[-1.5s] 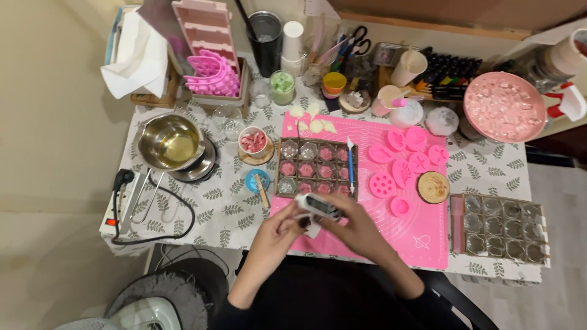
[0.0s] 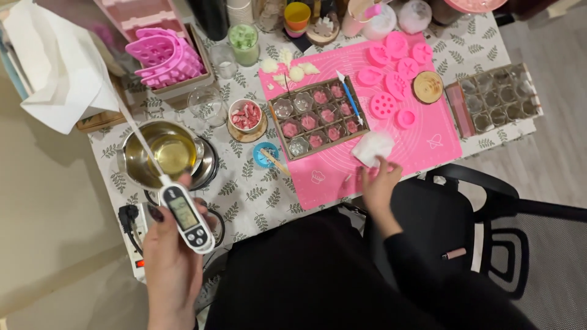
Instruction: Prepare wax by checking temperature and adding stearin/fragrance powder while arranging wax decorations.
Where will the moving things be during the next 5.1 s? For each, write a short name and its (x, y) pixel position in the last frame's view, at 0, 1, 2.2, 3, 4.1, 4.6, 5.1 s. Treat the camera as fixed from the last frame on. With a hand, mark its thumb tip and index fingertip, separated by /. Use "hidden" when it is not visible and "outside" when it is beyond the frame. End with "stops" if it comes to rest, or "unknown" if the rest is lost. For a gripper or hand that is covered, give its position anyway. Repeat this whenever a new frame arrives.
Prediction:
white digital probe thermometer: (181, 207) (257, 207) (291, 186) (338, 93) outside outside outside
left hand: (158, 210)/(181, 180) (244, 209)/(263, 208) (277, 189)/(295, 200) (319, 82)/(309, 96) (287, 29)/outside (232, 170)/(174, 178) (230, 153)/(180, 159)
right hand: (365, 168)/(379, 156) (300, 175)/(305, 168) (338, 60)/(328, 49) (402, 51)/(404, 15) outside outside outside

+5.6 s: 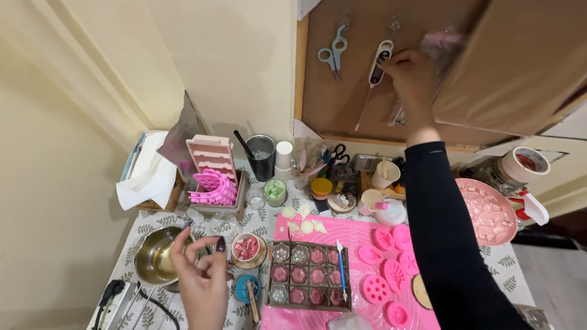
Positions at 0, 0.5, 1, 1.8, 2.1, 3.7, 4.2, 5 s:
white digital probe thermometer: (379, 68) (374, 67) (379, 72) (381, 74) (376, 95) stops
translucent pouch of white powder: (180, 136) (180, 136) (180, 136) (180, 136) (180, 136) hidden hidden outside
left hand: (220, 251)/(189, 230) (200, 300)/(163, 286) (203, 304)/(169, 289) (213, 290)/(182, 277) (201, 307)/(167, 289) outside/(110, 287) (61, 307)/(47, 276) outside
right hand: (383, 63)/(393, 64) (381, 63)/(389, 61) (384, 64)/(383, 61) (385, 62)/(382, 58) (377, 93)/(380, 93) unknown

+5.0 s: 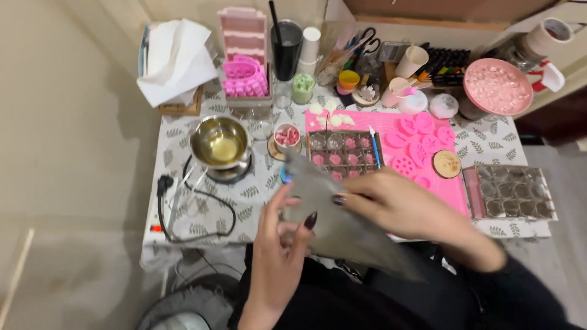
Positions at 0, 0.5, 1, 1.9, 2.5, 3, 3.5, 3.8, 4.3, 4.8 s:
translucent pouch of white powder: (339, 220) (297, 225) (298, 218) (296, 208) (297, 216) (291, 191) (301, 201) (301, 201) (301, 201) (296, 187)
pink silicone spoon with wooden handle: hidden hidden hidden hidden hidden hidden hidden outside (289, 160) (356, 165)
left hand: (300, 224)/(288, 189) (297, 220)/(283, 198) (291, 214)/(285, 193) (306, 211)/(297, 223) (268, 217)/(266, 218) (256, 199)/(246, 212) (234, 196)/(225, 182) (258, 174)/(240, 138) (301, 171)/(305, 158) (291, 210)/(287, 192)
right hand: (342, 201)/(343, 202) (300, 212)/(300, 221) (302, 229)/(300, 216) (308, 215)/(316, 227) (323, 200)/(330, 197) (329, 171)/(327, 159) (365, 32)/(380, 28) outside (361, 173)/(355, 139) (476, 140)/(443, 147)

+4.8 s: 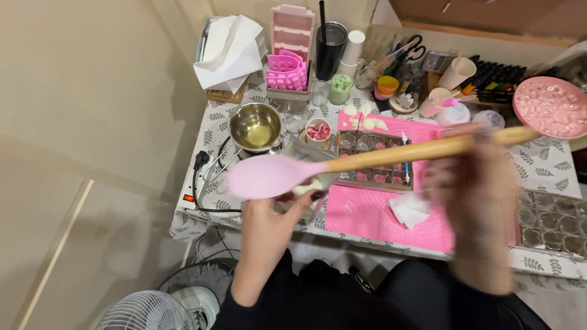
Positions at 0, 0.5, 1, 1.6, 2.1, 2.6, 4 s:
translucent pouch of white powder: (309, 179) (310, 190) (307, 200) (315, 194) (342, 194) (337, 179) (311, 179)
pink silicone spoon with wooden handle: (367, 159) (326, 158) (304, 165) (314, 183) (356, 189) (375, 179) (385, 162)
left hand: (296, 187)/(296, 172) (261, 173)/(271, 163) (272, 176)/(282, 167) (281, 178)/(290, 168) (295, 184)/(303, 168) (288, 168)/(300, 153) (248, 123)/(280, 107)
right hand: (481, 140)/(449, 145) (340, 157)/(340, 151) (323, 176)/(328, 173) (337, 190)/(341, 194) (378, 195)/(382, 184) (411, 188)/(412, 175) (441, 174)/(441, 162)

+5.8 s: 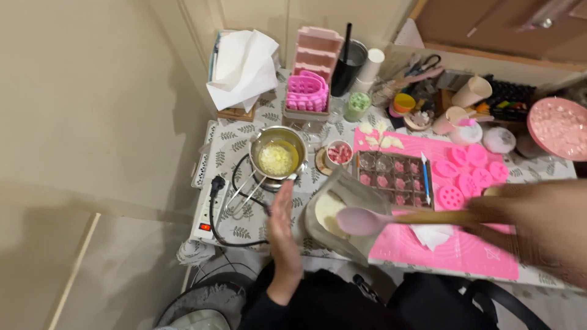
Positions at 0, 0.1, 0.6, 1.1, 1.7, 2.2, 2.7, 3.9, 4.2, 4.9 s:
translucent pouch of white powder: (345, 215) (345, 215) (338, 215) (335, 218) (335, 225) (339, 222) (347, 224) stops
pink silicone spoon with wooden handle: (411, 218) (382, 207) (347, 208) (343, 217) (339, 224) (372, 225) (404, 226) (402, 169) (341, 144) (414, 142)
left hand: (271, 207)/(282, 182) (286, 210)/(297, 190) (297, 211)/(307, 197) (295, 212)/(307, 199) (296, 214)/(307, 203) (292, 207)/(305, 194) (288, 214)/(304, 180) (254, 169)/(269, 135) (214, 160)/(223, 135) (227, 180)/(241, 154)
right hand: (446, 232)/(443, 207) (419, 227)/(412, 213) (368, 213)/(371, 214) (367, 221)/(370, 220) (373, 229)/(372, 225) (407, 235)/(416, 223) (450, 242)/(457, 227) (453, 182)/(461, 168) (372, 147)/(384, 141) (437, 159)/(443, 138)

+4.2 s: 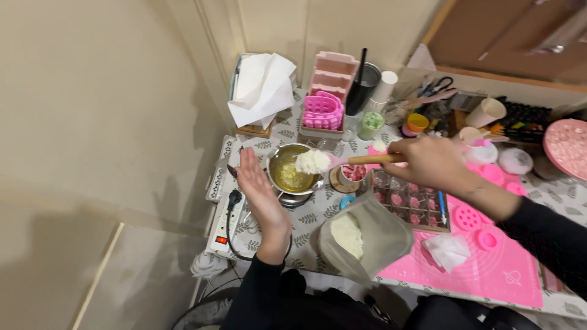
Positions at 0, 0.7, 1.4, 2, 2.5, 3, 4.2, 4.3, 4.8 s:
translucent pouch of white powder: (363, 237) (363, 237) (342, 237) (355, 238) (352, 242) (358, 233) stops
pink silicone spoon with wooden handle: (356, 160) (428, 161) (346, 227) (374, 240) (396, 241) (414, 243) (418, 184) (404, 168) (336, 146)
left hand: (237, 172)/(245, 149) (247, 191)/(261, 167) (296, 224)/(312, 213) (302, 222)/(315, 214) (301, 221)/(312, 198) (304, 220)/(318, 185) (286, 164)/(300, 143) (275, 159)/(286, 138) (226, 169)/(232, 149)
right hand: (387, 165)/(398, 159) (451, 177)/(457, 158) (368, 232)/(360, 232) (397, 247)/(409, 241) (439, 255)/(442, 237) (463, 261)/(468, 251) (474, 201)/(479, 186) (453, 182)/(457, 169) (360, 149)/(374, 142)

